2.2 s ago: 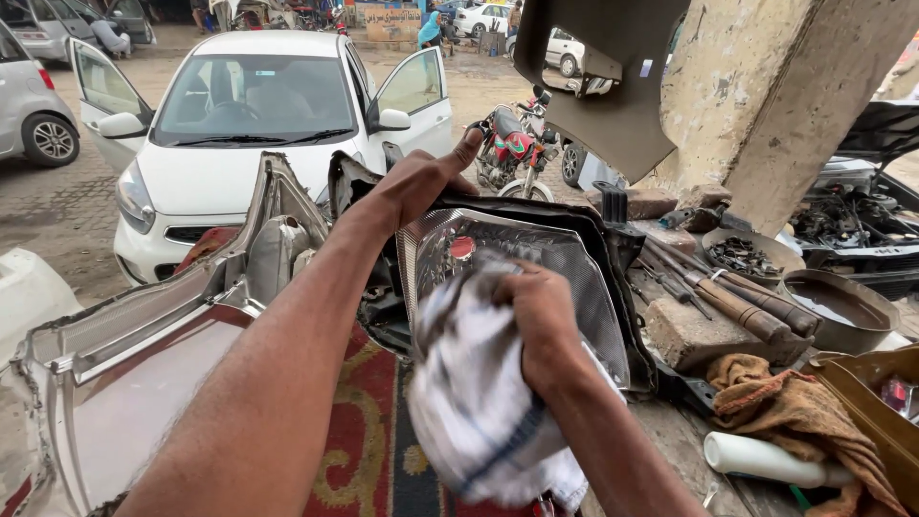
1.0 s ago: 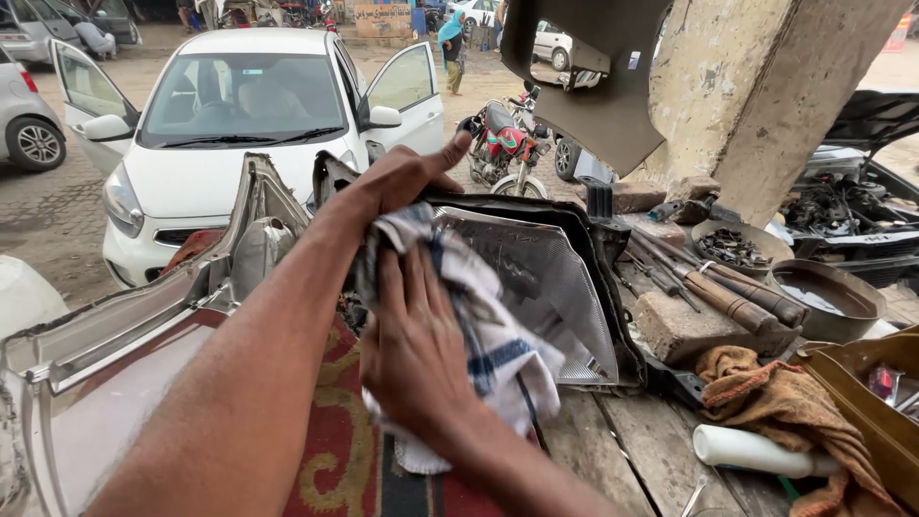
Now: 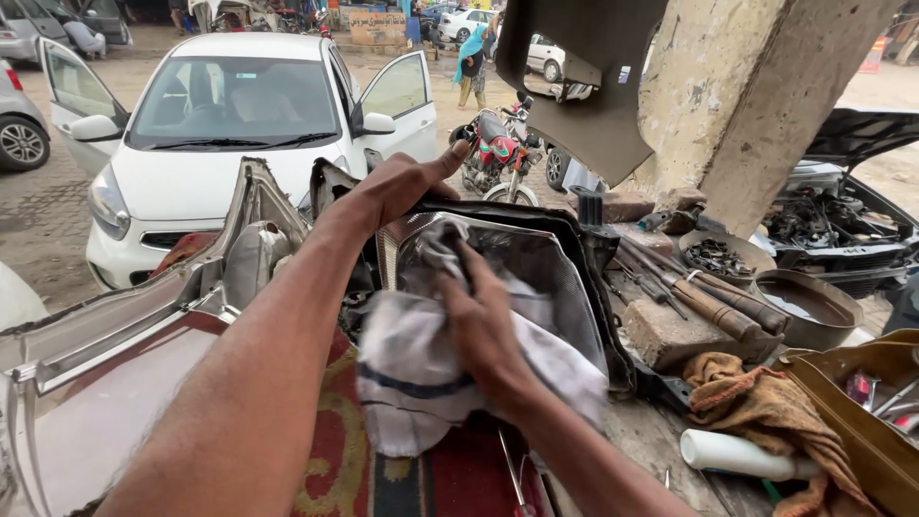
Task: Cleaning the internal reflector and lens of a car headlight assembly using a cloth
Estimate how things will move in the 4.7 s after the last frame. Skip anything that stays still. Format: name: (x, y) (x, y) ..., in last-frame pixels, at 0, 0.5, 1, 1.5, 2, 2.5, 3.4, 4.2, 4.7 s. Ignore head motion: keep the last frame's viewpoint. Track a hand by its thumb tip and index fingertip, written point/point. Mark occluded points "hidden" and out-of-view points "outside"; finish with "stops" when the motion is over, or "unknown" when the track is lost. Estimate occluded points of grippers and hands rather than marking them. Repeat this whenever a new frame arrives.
white cloth with blue stripes: (438, 359) (481, 385) (431, 330) (433, 321) (456, 321) (412, 411) (399, 359) (410, 359) (402, 373)
right hand: (437, 271)/(446, 235) (359, 350)/(408, 306) (478, 241)/(481, 238) (458, 222)/(464, 222) (499, 222)/(496, 213) (346, 337)/(402, 278) (379, 256)/(411, 243) (378, 249)/(409, 248) (358, 274)/(403, 247)

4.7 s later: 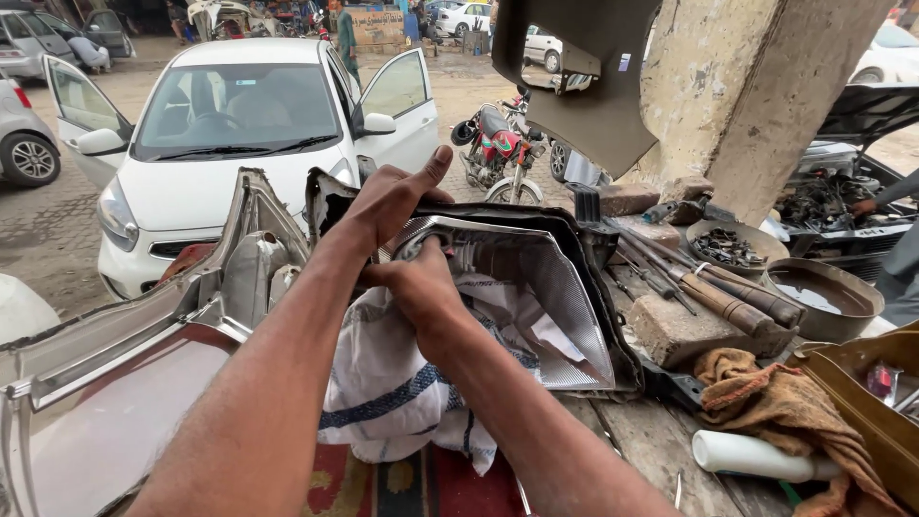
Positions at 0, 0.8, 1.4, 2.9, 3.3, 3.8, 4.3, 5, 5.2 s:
white cloth with blue stripes: (402, 381) (468, 399) (436, 407) (453, 388) (448, 386) (512, 412) (454, 395) (558, 463) (587, 444)
black headlight housing with chrome reflector: (477, 287) (488, 293) (488, 294) (493, 292) (490, 292) (484, 292) (485, 287) (487, 302) (514, 339)
left hand: (458, 147)/(456, 197) (449, 150)/(458, 205) (450, 151)/(456, 205) (461, 151)/(457, 199) (458, 152)/(455, 201) (451, 155)/(454, 204) (450, 152)/(453, 201) (478, 167)/(426, 203) (491, 158)/(485, 163)
right hand: (352, 282)/(399, 251) (371, 387)/(405, 306) (339, 371)/(406, 287) (422, 345)/(415, 296) (414, 326)/(416, 275) (386, 410)/(405, 397) (435, 317)/(419, 285) (571, 371)/(525, 376) (591, 336)/(556, 331)

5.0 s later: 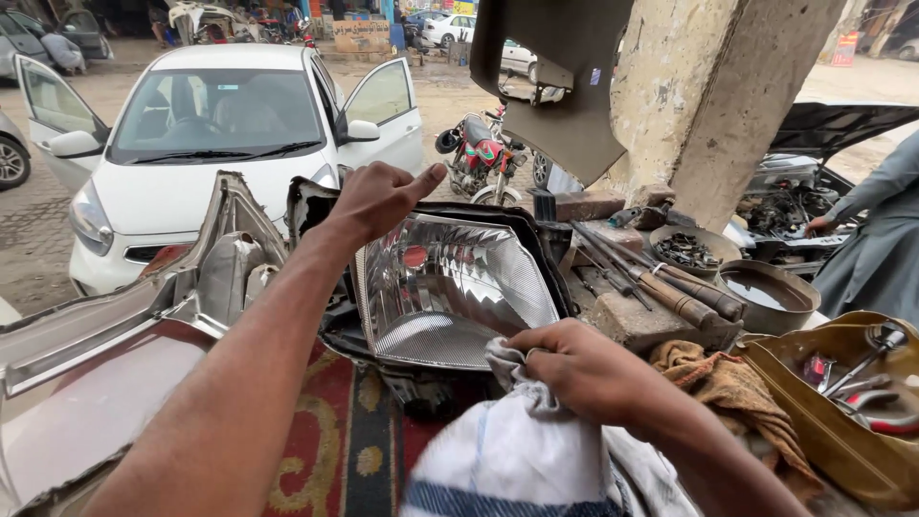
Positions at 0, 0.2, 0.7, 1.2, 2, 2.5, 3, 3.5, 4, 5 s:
white cloth with blue stripes: (524, 452) (549, 433) (548, 413) (499, 470) (497, 484) (514, 453) stops
black headlight housing with chrome reflector: (438, 287) (450, 311) (450, 311) (450, 311) (450, 311) (444, 296) (431, 256) (388, 215) (365, 246) (376, 241)
clear headlight lens cover: (132, 356) (132, 356) (132, 356) (132, 356) (134, 373) (132, 378) (113, 398) (90, 397) (86, 375) (290, 365)
left hand: (445, 172)/(397, 205) (453, 163)/(450, 168) (495, 356)/(474, 389) (467, 359)/(487, 351) (303, 306)/(296, 298) (293, 339)/(276, 341) (255, 356)/(244, 373) (222, 356)/(204, 370) (169, 357)/(126, 379) unknown
right hand: (526, 357)/(486, 364) (541, 324)/(512, 321) (594, 335)/(574, 327) (504, 397)/(486, 393) (499, 402)/(482, 383) (541, 223)/(572, 241) (531, 209)/(540, 238) (456, 160)/(483, 186) (411, 190)/(455, 192) (499, 295)/(488, 314)

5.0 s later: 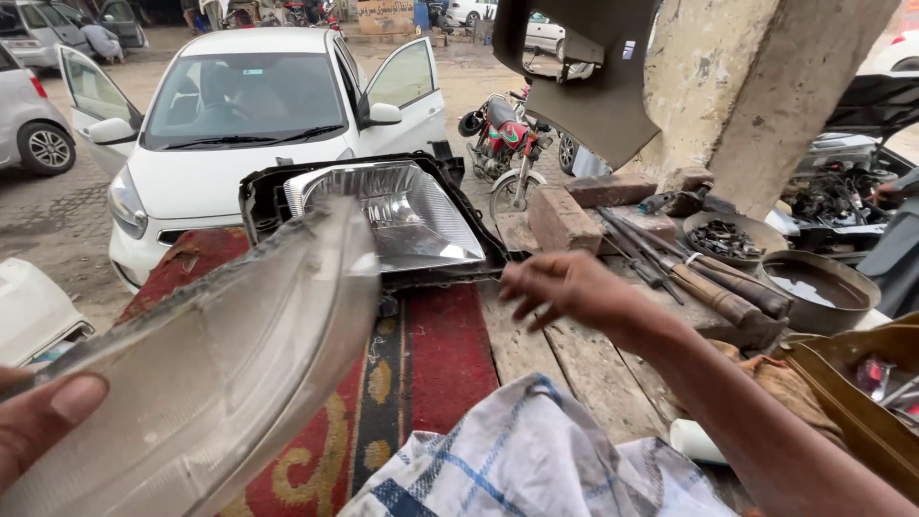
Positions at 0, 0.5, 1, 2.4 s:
white cloth with blue stripes: (531, 462) (549, 477) (498, 248) (194, 343)
clear headlight lens cover: (293, 352) (414, 353) (413, 403) (426, 401)
right hand: (512, 284)/(501, 304) (647, 456)/(601, 455) (586, 155)/(576, 133) (539, 358)/(542, 352)

